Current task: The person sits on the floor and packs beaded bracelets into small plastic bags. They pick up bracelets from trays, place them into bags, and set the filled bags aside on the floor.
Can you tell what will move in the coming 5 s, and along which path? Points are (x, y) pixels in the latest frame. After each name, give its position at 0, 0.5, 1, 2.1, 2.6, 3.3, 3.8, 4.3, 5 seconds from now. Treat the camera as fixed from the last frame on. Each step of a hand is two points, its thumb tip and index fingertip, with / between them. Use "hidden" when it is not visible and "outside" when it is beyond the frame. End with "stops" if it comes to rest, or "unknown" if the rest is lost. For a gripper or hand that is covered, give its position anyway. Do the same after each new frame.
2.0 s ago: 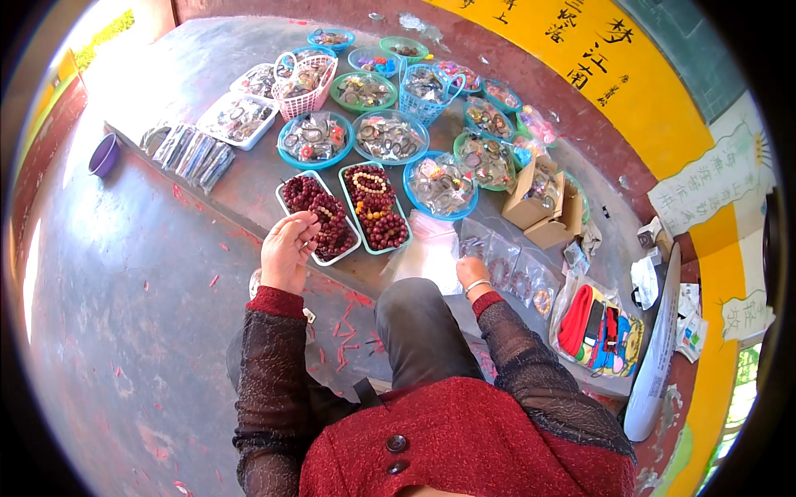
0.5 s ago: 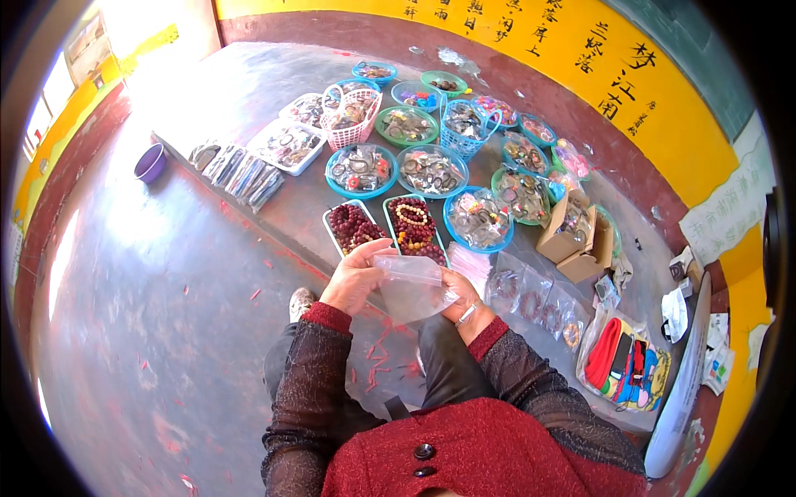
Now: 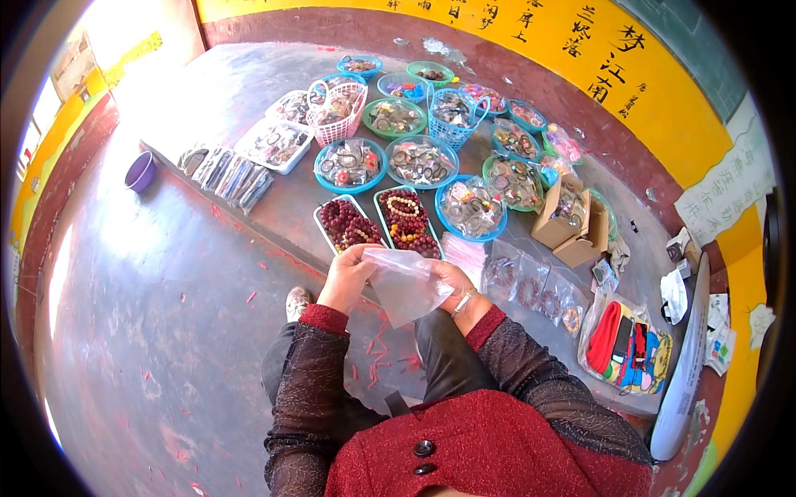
small clear zip bag: (405, 285) (365, 285) (379, 292) (396, 266) (400, 280) (401, 283) (390, 284) stops
left hand: (375, 265)/(381, 248) (352, 247)/(359, 252) (381, 271)/(373, 277) (395, 271)/(398, 275) (393, 269)/(395, 274) (391, 281)/(392, 283) (388, 296)/(383, 305) (392, 281)/(387, 253) (372, 283)/(370, 282)
right hand: (419, 261)/(407, 262) (412, 261)/(408, 256) (401, 275)/(399, 277) (399, 281)/(405, 280) (412, 265)/(416, 267) (413, 260)/(419, 268) (413, 268)/(415, 265) (400, 285)/(402, 284) (406, 285)/(406, 280)

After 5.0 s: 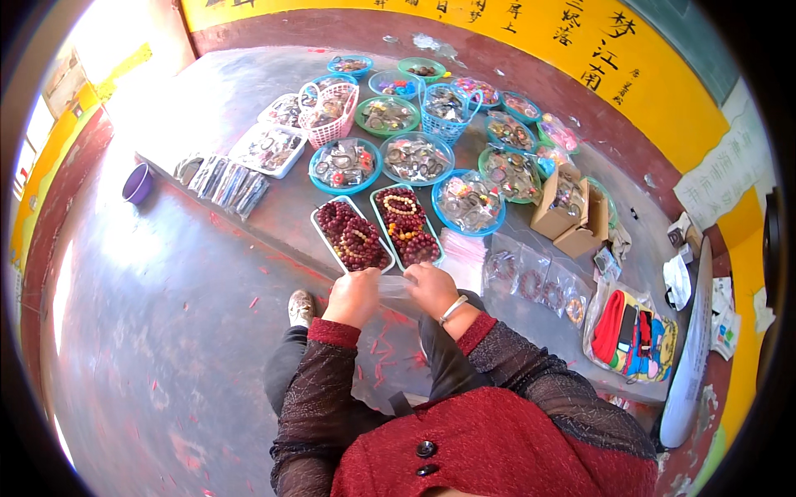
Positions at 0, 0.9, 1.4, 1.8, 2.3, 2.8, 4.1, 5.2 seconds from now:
small clear zip bag: (393, 288) (374, 273) (388, 292) (413, 317) (406, 380) (401, 376) (410, 374) (400, 390)
dark red beaded bracelet: hidden hidden (424, 240) (434, 285) (471, 355) (472, 361) (433, 354) hidden
left hand: (374, 283)/(372, 282) (357, 276)/(354, 282) (369, 288)/(366, 293) (396, 313)/(397, 311) (385, 370)/(386, 362) (379, 361)/(378, 357) (402, 353)/(402, 350) (400, 347)/(400, 344)
right hand: (408, 283)/(409, 278) (433, 247)/(437, 235) (428, 241)/(432, 235) (447, 276)/(443, 265) (492, 339)/(488, 340) (483, 377)/(473, 336) (442, 366)/(440, 344) (410, 354)/(411, 345)

